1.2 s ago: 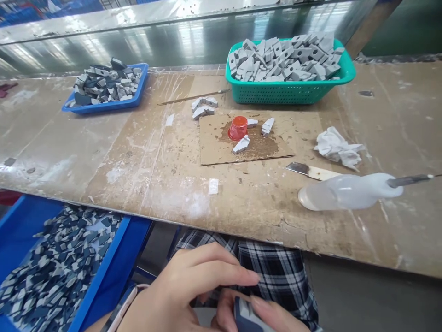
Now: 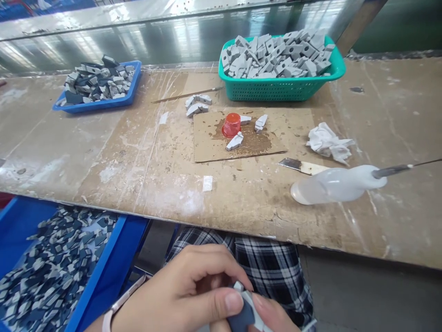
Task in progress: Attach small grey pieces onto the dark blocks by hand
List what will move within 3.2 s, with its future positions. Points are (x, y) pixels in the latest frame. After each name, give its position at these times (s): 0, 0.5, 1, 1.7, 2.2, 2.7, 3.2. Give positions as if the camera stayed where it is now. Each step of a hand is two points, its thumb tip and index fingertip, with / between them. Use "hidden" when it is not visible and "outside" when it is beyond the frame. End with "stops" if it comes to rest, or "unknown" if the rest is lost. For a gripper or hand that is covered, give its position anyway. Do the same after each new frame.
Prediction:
dark block with grey pieces: (245, 313) (246, 299) (245, 291) (239, 275) (231, 285) (235, 285) (235, 286)
left hand: (248, 300)/(251, 296) (250, 279)/(252, 284) (249, 269)/(251, 280) (243, 255)/(244, 273) (245, 257)/(228, 275) (242, 258)/(235, 273) (244, 258)/(241, 272)

